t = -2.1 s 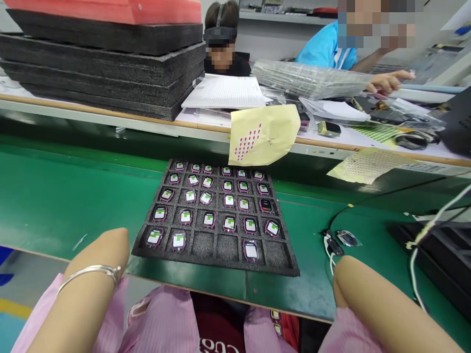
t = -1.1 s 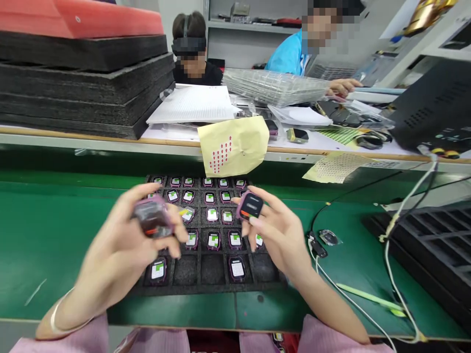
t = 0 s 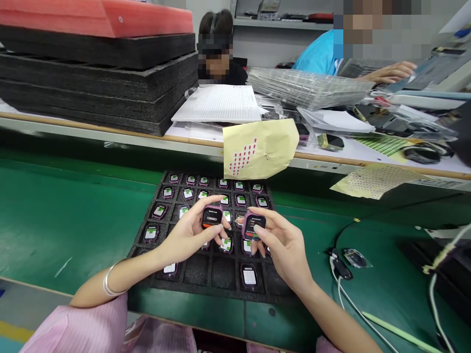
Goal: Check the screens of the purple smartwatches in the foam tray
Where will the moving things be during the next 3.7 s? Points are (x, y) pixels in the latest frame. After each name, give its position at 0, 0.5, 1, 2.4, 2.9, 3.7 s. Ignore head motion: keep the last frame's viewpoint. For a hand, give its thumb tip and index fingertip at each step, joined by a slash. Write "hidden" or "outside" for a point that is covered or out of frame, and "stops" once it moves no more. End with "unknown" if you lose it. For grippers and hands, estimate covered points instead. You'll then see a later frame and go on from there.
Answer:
purple smartwatch: (212, 218) (212, 217) (211, 215) (202, 224) (198, 257) (204, 279)
purple smartwatch: (255, 227) (254, 228) (248, 225) (242, 239) (213, 275) (221, 275)
left hand: (224, 226)/(225, 196) (217, 217)/(223, 194) (222, 228)/(220, 191) (215, 236)/(216, 204) (202, 272)/(206, 235) (210, 287)/(225, 258)
right hand: (254, 225)/(250, 209) (256, 229)/(250, 209) (248, 235)/(247, 206) (241, 253)/(239, 218) (215, 286)/(208, 259) (241, 311)/(237, 265)

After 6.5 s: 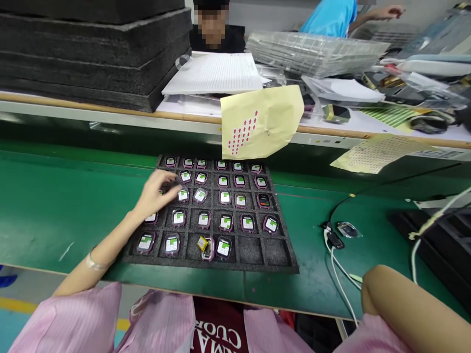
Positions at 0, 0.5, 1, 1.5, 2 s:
left hand: (178, 190)/(175, 181) (201, 252)/(206, 243) (203, 248)/(210, 234) (201, 251)/(210, 239) (193, 244)/(199, 232)

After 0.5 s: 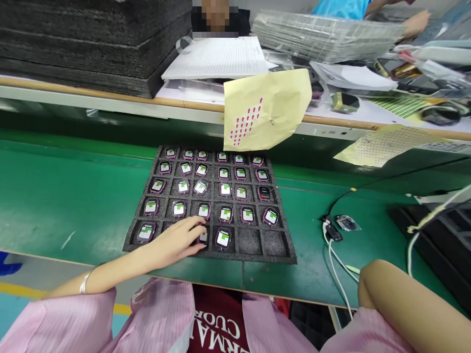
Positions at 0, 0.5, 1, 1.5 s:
left hand: (202, 242)/(207, 234) (204, 238)/(210, 225) (202, 242)/(211, 230) (194, 234)/(200, 223)

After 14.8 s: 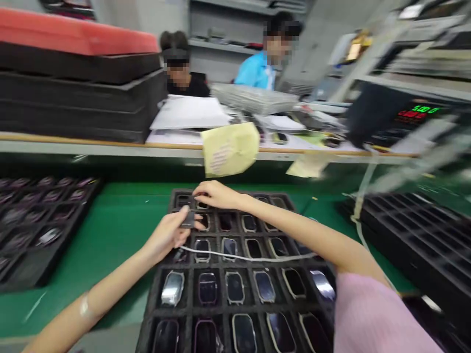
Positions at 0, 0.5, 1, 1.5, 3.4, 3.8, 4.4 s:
black charging dock with white cable: (188, 217) (181, 214) (184, 225) (181, 222) hidden hidden hidden
dark purple smartwatch: hidden (180, 199) (192, 219) (185, 217) (185, 203) stops
silver smartwatch: hidden hidden (195, 197) (195, 197) (205, 210) (207, 233) (204, 222)
left hand: (190, 210)/(199, 218) (192, 220)/(192, 216) (197, 236)/(196, 220) (193, 218)/(195, 221) unknown
right hand: (197, 198)/(192, 199) (182, 204)/(181, 198) (192, 230)/(185, 218) (189, 226)/(182, 212) (198, 212)/(205, 207) (205, 240)/(204, 226) (207, 233)/(200, 220)

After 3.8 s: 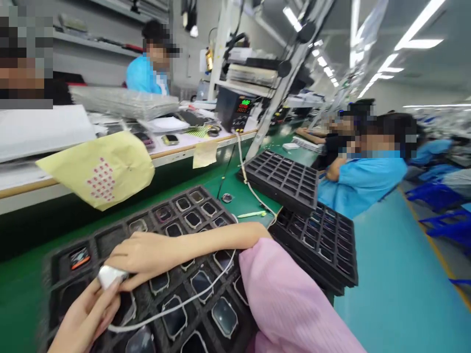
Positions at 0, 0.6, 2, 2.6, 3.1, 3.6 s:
black charging dock with white cable: hidden hidden (99, 286) (106, 273) (93, 269) (86, 270)
silver smartwatch: (112, 277) (103, 266) (92, 282) (89, 264) (113, 256) (101, 227)
left hand: (126, 280)/(122, 278) (115, 267)/(121, 264) (108, 282)/(120, 276) (123, 271)/(122, 255) (111, 264)/(110, 260) (103, 266)/(101, 267)
right hand: (115, 284)/(110, 268) (115, 275)/(98, 265) (106, 278)/(91, 276) (101, 260)/(93, 256) (122, 250)/(102, 249) (97, 246)/(111, 230)

